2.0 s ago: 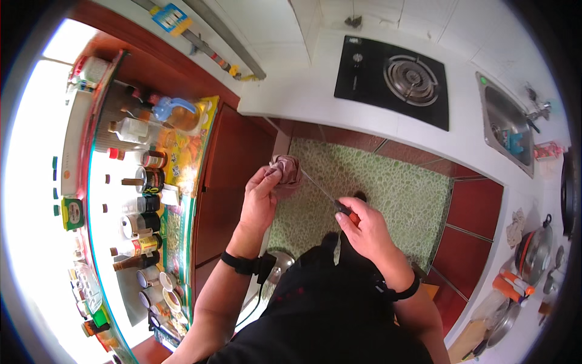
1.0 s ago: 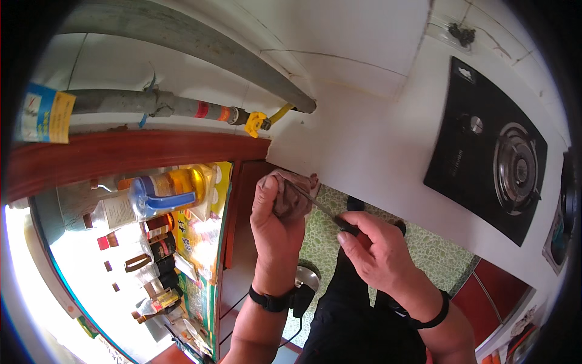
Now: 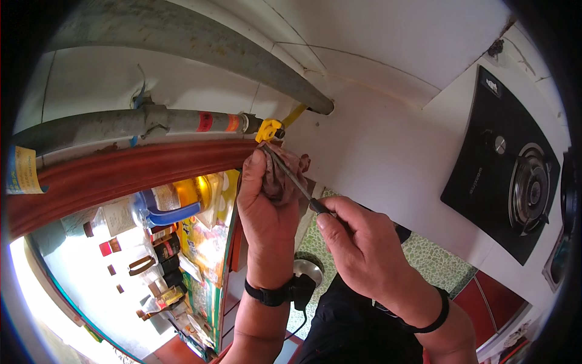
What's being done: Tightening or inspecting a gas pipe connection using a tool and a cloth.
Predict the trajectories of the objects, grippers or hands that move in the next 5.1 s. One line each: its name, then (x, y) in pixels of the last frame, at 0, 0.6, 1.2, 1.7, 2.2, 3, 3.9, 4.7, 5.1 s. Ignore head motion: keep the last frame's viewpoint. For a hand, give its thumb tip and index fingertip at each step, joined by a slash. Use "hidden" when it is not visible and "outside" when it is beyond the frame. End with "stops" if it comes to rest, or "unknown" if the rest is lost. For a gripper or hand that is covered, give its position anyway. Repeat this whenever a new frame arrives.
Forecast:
pinkish-brown cloth: (283, 175) (292, 180) (291, 182) (288, 181) (282, 180) (286, 180) (287, 172) (291, 178) (295, 185)
left hand: (256, 154)/(270, 155) (260, 160)/(276, 147) (261, 157)/(277, 148) (255, 156)/(278, 151) (250, 160)/(256, 156) (257, 156)/(279, 152) (259, 151)/(266, 153) (262, 148)/(281, 146) (269, 162)/(282, 150)
right hand: (323, 220)/(326, 217) (330, 222)/(331, 195) (329, 223)/(328, 191) (325, 224)/(321, 192) (329, 231)/(327, 204) (330, 225)/(325, 196) (336, 230)/(332, 199) (335, 228)/(326, 192) (338, 230)/(329, 200)

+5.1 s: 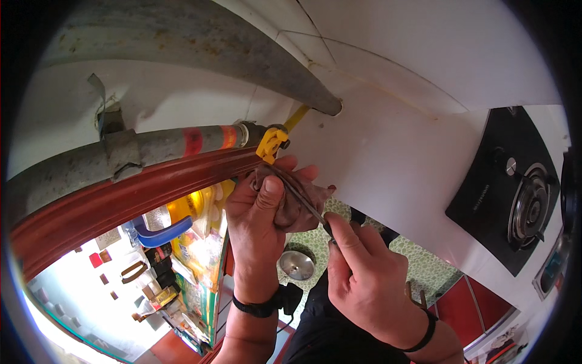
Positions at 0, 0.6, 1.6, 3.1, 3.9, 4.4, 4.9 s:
left hand: (269, 176)/(283, 159) (256, 165)/(285, 150) (263, 160)/(292, 152) (261, 168)/(295, 149) (258, 177)/(272, 172) (267, 166)/(293, 160) (260, 176)/(288, 167)
right hand: (341, 248)/(335, 218) (330, 254)/(333, 221) (333, 253)/(338, 221) (343, 247)/(340, 213) (343, 243)/(340, 210) (343, 240)/(338, 207) (331, 246)/(329, 213)

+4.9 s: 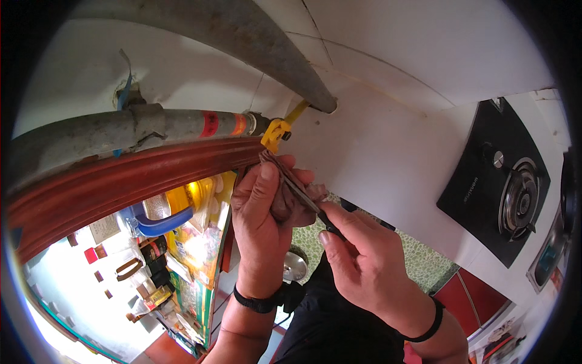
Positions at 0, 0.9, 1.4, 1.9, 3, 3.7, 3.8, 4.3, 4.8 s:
pinkish-brown cloth: (293, 197) (300, 183) (305, 187) (294, 194) (289, 188) (295, 184) (295, 184) (302, 183) (314, 180)
screwdriver with black and red handle: (319, 212) (321, 202) (323, 204) (314, 211) (305, 204) (309, 200) (309, 200) (317, 198) (338, 187)
left hand: (261, 167)/(288, 159) (266, 152)/(292, 149) (269, 155)/(292, 151) (259, 160)/(283, 158) (249, 154)/(276, 150) (265, 154)/(285, 151) (263, 152)/(284, 149) (267, 150)/(290, 147) (269, 157)/(293, 141)
right hand: (329, 234)/(327, 202) (325, 221)/(326, 187) (330, 222)/(330, 191) (323, 231)/(323, 198) (313, 227)/(315, 197) (315, 221)/(318, 190) (314, 220)/(318, 190) (323, 217)/(326, 187) (365, 208)/(349, 173)

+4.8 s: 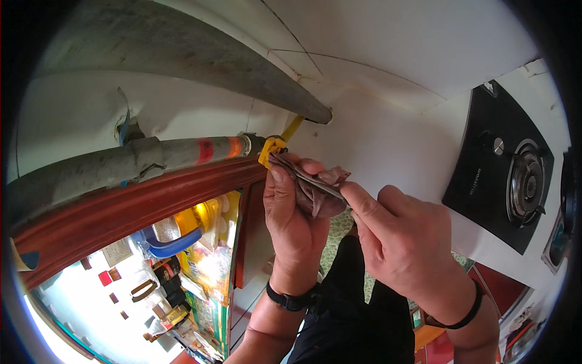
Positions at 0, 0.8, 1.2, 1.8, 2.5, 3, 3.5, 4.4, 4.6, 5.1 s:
pinkish-brown cloth: (316, 191) (331, 169) (332, 170) (335, 165) (337, 175) (330, 172) (333, 183) (328, 179) (329, 177) (328, 175)
screwdriver with black and red handle: (340, 196) (347, 156) (345, 153) (353, 140) (363, 158) (356, 157) (359, 176) (350, 170) (350, 164) (348, 163)
left hand: (271, 173)/(293, 155) (277, 159)/(301, 134) (272, 160)/(304, 137) (282, 149)/(319, 127) (288, 152)/(328, 142) (282, 150)/(308, 141) (284, 154)/(309, 146) (276, 153)/(301, 144) (279, 151)/(304, 144) (283, 147)/(310, 143)
right hand: (370, 213)/(350, 181) (390, 165)/(364, 142) (393, 164)/(363, 142) (397, 146)/(367, 130) (394, 170)/(373, 148) (389, 175)/(370, 154) (383, 192)/(368, 165) (386, 190)/(369, 166) (384, 180)/(368, 160) (381, 178)/(363, 157)

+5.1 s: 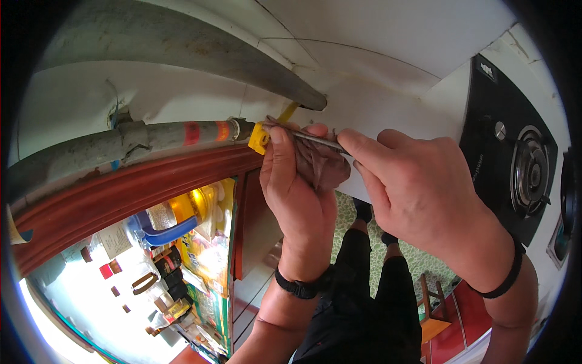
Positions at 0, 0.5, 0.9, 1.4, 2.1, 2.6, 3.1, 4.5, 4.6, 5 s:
pinkish-brown cloth: (320, 161) (322, 156) (328, 159) (329, 160) (316, 146) (315, 146) (322, 151) (327, 149) (325, 150) (329, 146)
screwdriver with black and red handle: (338, 147) (338, 134) (347, 142) (368, 168) (349, 147) (346, 142) (343, 142) (351, 130) (348, 130) (346, 123)
left hand: (274, 135)/(301, 129) (265, 137)/(295, 122) (273, 135)/(298, 126) (281, 138)/(303, 123) (266, 145)/(286, 111) (271, 145)/(291, 115) (281, 137)/(300, 112) (274, 134)/(298, 111) (273, 136)/(296, 113) (277, 127)/(302, 110)
right hand: (374, 163)/(354, 140) (386, 145)/(361, 125) (396, 157)/(370, 134) (388, 188)/(382, 168) (369, 167)/(359, 149) (363, 161)/(359, 154) (373, 154)/(361, 132) (379, 141)/(369, 126) (377, 142)/(368, 128) (375, 135)/(373, 124)

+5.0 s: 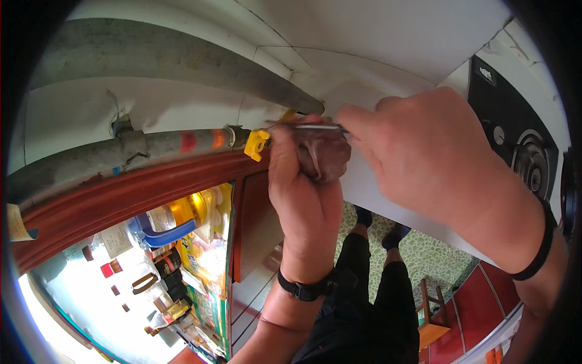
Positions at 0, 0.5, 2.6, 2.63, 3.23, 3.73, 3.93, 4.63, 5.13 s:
pinkish-brown cloth: (322, 152) (313, 164) (276, 209) (271, 205) (243, 185) (246, 182) (251, 178) (257, 175) (238, 176)
screwdriver with black and red handle: (338, 128) (338, 156) (351, 236) (345, 233) (288, 212) (279, 202) (273, 202) (269, 196) (256, 188)
left hand: (271, 134)/(296, 117) (266, 147)/(287, 132) (263, 194)/(267, 181) (256, 189)/(262, 177) (223, 186)/(231, 156) (232, 178)/(244, 161) (236, 169)/(247, 156) (245, 165)/(253, 160) (220, 161)/(232, 173)
right hand: (367, 141)/(365, 130) (358, 170)/(368, 164) (356, 251)/(354, 236) (349, 248)/(346, 233) (299, 224)/(294, 218) (290, 212)/(289, 213) (285, 211)/(283, 214) (281, 201)/(272, 210) (269, 192)/(264, 203)

